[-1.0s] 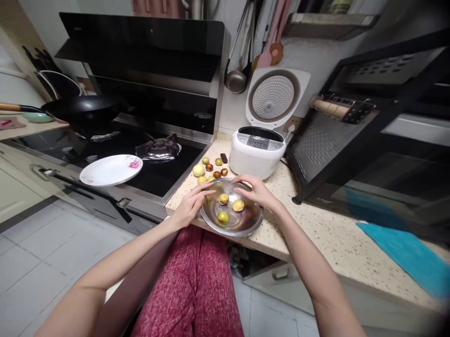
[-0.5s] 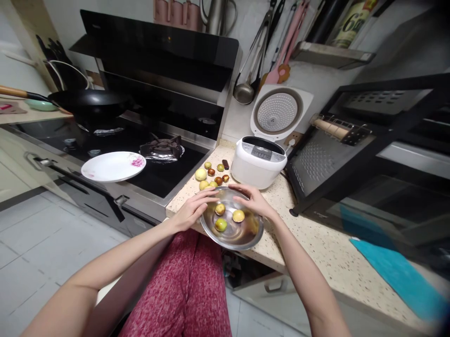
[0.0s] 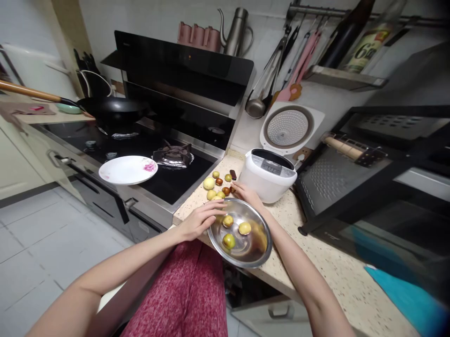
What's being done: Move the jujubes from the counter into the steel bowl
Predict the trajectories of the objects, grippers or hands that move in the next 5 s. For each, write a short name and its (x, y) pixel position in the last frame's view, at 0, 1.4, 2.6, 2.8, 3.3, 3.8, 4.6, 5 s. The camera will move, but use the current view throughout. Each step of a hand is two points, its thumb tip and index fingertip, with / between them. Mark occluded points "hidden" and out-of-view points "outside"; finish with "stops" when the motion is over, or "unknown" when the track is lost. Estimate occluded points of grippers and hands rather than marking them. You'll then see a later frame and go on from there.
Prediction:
red mottled jujube: (226, 191) (240, 220) (236, 225) stops
red-brown jujube: (232, 189) (232, 189) (232, 189) (232, 189) (227, 190) (241, 188) (234, 222) (234, 223)
right hand: (234, 192)/(229, 185) (240, 226)/(234, 220) (237, 194)/(232, 192) (230, 192)/(225, 189) (227, 194)/(223, 189) (242, 194)/(239, 186) (234, 228)/(228, 221) (233, 230)/(227, 221)

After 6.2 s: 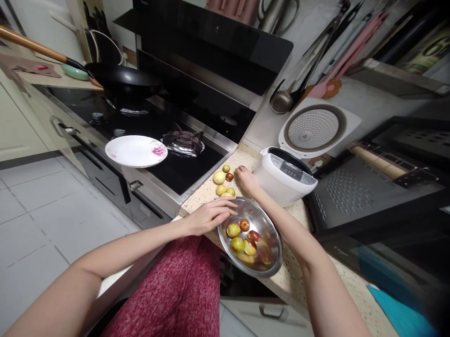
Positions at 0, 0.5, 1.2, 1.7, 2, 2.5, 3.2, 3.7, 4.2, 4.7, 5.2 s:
small green jujube: (238, 173) hidden hidden (258, 205) (257, 220) (251, 226) stops
dark red jujube: (229, 177) (229, 177) (229, 177) (229, 177) (229, 177) (229, 177) (229, 177) (230, 177) (238, 189) (252, 207) (244, 218)
right hand: (240, 176)/(236, 175) (239, 175)/(236, 175) (245, 181)/(237, 173) (261, 212)/(255, 200) (259, 225)/(249, 217) (258, 228)/(243, 223) (251, 192)/(244, 191) (231, 181)/(225, 175) (235, 182)/(229, 178) (255, 213)/(250, 204) (247, 224)/(240, 213)

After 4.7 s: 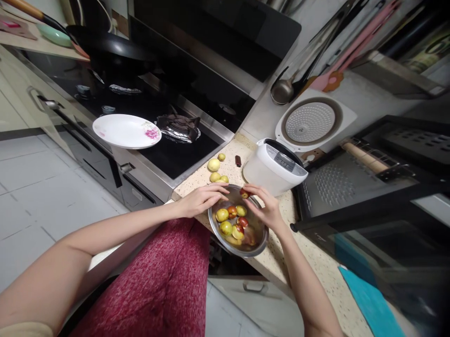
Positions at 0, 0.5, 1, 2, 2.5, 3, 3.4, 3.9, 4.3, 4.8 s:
dark red jujube: (245, 194) (236, 203) (234, 207) (228, 206) stops
small olive-green jujube: (221, 156) (221, 156) (221, 156) (222, 158) (223, 159) (240, 184) (236, 198) (234, 200) (235, 202) (236, 204)
left hand: (220, 199)/(229, 203) (220, 199)/(230, 203) (220, 199)/(230, 203) (220, 198)/(229, 203) (220, 198)/(229, 203) (220, 198)/(229, 202) (219, 197)/(229, 200) (219, 197)/(228, 201) (219, 196)/(230, 200) (215, 180)/(224, 174)
right hand: (246, 199)/(242, 190) (238, 209)/(233, 199) (237, 212)/(229, 203) (225, 163)/(220, 154) (225, 162)/(220, 158) (240, 188)/(236, 179) (236, 204)/(231, 195) (235, 206)/(228, 196) (235, 208)/(226, 204) (247, 201)/(240, 199)

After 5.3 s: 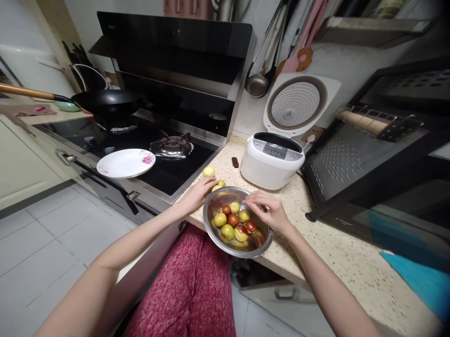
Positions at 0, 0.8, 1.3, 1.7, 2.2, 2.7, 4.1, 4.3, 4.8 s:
yellow-green jujube: (216, 188) (216, 195) (219, 209) stops
light green jujube: (221, 183) (221, 183) (221, 183) (221, 183) (221, 183) (214, 183) (216, 191) (225, 195) (234, 208)
left hand: (214, 192)/(222, 184) (214, 202)/(220, 193) (214, 204)/(223, 205) (214, 191)/(221, 190) (217, 196)/(226, 182) (212, 190)/(219, 183) (215, 196)/(221, 191) (224, 200)/(230, 194) (235, 216)/(241, 202)
right hand: (248, 204)/(243, 207) (248, 203)/(244, 208) (248, 202)/(245, 207) (248, 203)/(245, 208) (248, 202)/(245, 207) (247, 202)/(245, 207) (248, 205)/(239, 203) (247, 204)/(240, 203) (246, 215)/(236, 209)

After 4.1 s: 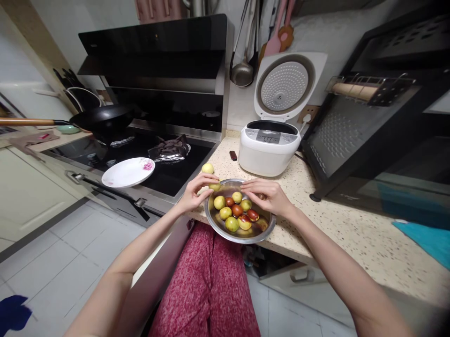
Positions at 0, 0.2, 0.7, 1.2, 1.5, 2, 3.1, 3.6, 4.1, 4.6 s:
light green jujube: (214, 185) (224, 188) (234, 198) (239, 197) (247, 194) stops
large yellow jujube: hidden hidden (215, 183) hidden hidden hidden (212, 176) (225, 191) (236, 201) (243, 200)
left hand: (214, 190)/(219, 185) (223, 193)/(228, 186) (234, 206)/(238, 192) (232, 202)/(232, 189) (212, 188)/(218, 186) (215, 186)/(219, 178) (214, 183)/(214, 173) (226, 202)/(225, 184) (229, 206)/(231, 190) (211, 178)/(213, 166)
right hand: (247, 194)/(239, 194) (246, 193)/(239, 194) (246, 204)/(235, 199) (243, 200)/(237, 194) (252, 194)/(247, 192) (250, 199)/(239, 196) (245, 196)/(241, 197) (244, 197)/(235, 189) (240, 207)/(231, 195) (247, 208)/(236, 194)

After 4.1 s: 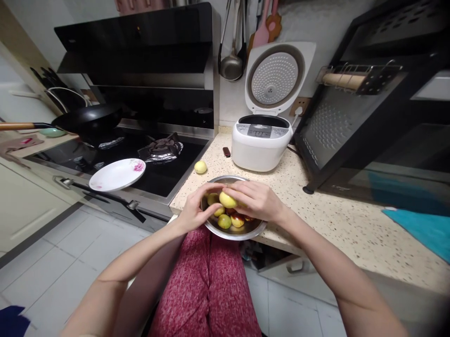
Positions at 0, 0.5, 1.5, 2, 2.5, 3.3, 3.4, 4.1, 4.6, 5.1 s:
large pale yellow jujube: (200, 167) (201, 168) (198, 170) (200, 173) (211, 187) (228, 208) stops
left hand: (221, 204)/(223, 188) (204, 176)/(205, 164) (201, 179)/(205, 165) (201, 179)/(206, 171) (213, 196)/(215, 181) (223, 215)/(230, 202) (223, 215)/(229, 202) (196, 203)/(208, 191) (224, 248)/(238, 256) (222, 238)/(231, 243)
right hand: (232, 204)/(223, 192) (240, 204)/(229, 191) (234, 206)/(225, 191) (233, 206)/(225, 190) (233, 204)/(226, 189) (236, 195)/(228, 186) (236, 193)/(228, 186) (246, 175)/(242, 176) (244, 179)/(241, 179) (245, 180)/(254, 189)

